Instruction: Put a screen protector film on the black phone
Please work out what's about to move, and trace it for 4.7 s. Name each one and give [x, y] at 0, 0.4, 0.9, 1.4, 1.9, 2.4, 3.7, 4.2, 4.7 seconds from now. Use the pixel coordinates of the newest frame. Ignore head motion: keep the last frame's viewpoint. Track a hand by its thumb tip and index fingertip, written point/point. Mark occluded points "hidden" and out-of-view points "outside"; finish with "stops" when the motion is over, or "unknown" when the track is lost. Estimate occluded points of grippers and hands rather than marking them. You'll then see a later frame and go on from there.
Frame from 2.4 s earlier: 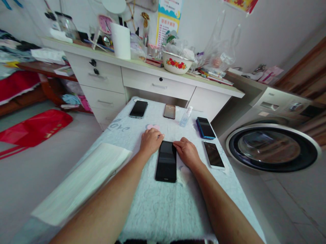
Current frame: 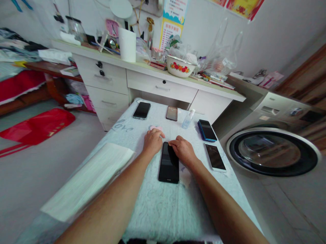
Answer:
small yellow-orange cleaning wipe: [170, 144] [165, 144] [161, 157] [165, 144] [163, 154] [163, 156] [176, 146] [169, 144] [164, 158]
right hand: [172, 144]/[169, 145] [166, 144]/[164, 146] [164, 157]/[160, 159] [167, 145]/[164, 146] [166, 156]/[163, 157] [166, 156]/[162, 157] [177, 146]/[175, 148] [170, 145]/[168, 146] [167, 159]/[163, 160]

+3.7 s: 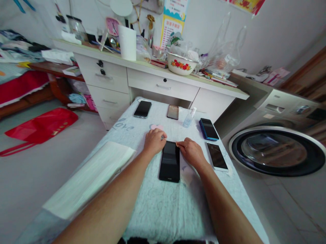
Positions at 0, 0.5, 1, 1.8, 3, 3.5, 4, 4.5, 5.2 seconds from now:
small yellow-orange cleaning wipe: [177, 144] [170, 143] [165, 156] [173, 146] [164, 155] [171, 145] [169, 155] [168, 159] [175, 145]
right hand: [179, 145]/[177, 147] [171, 144]/[169, 145] [168, 158]/[164, 159] [174, 147]/[171, 146] [168, 157]/[163, 158] [173, 146]/[170, 145] [172, 156]/[167, 156] [171, 160]/[165, 161] [176, 146]/[173, 146]

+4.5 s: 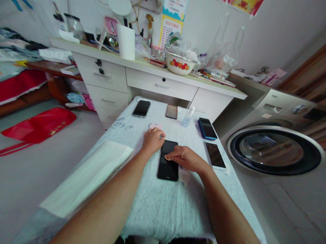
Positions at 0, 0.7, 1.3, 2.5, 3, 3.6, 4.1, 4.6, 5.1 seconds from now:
small yellow-orange cleaning wipe: [167, 158] [173, 145] [168, 155] [173, 146] [169, 146] [171, 142] [169, 142] [175, 144] [169, 152]
right hand: [169, 159]/[163, 160] [175, 145]/[171, 145] [171, 157]/[166, 159] [175, 147]/[171, 147] [171, 147]/[167, 147] [173, 145]/[170, 143] [172, 145]/[169, 143] [176, 146]/[173, 146] [172, 154]/[167, 153]

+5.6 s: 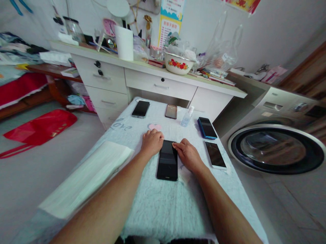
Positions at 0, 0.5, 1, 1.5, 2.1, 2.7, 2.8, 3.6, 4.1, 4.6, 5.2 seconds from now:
small yellow-orange cleaning wipe: [173, 145] [169, 151] [170, 148] [171, 147] [170, 144] [168, 143] [170, 144] [167, 143] [173, 144] [169, 147] [169, 146]
right hand: [175, 147]/[172, 146] [172, 153]/[167, 153] [174, 150]/[169, 149] [174, 149]/[169, 148] [172, 145]/[168, 145] [170, 144]/[167, 144] [172, 145]/[169, 144] [169, 144]/[166, 145] [175, 145]/[171, 145] [172, 148]/[168, 150] [171, 146]/[168, 147]

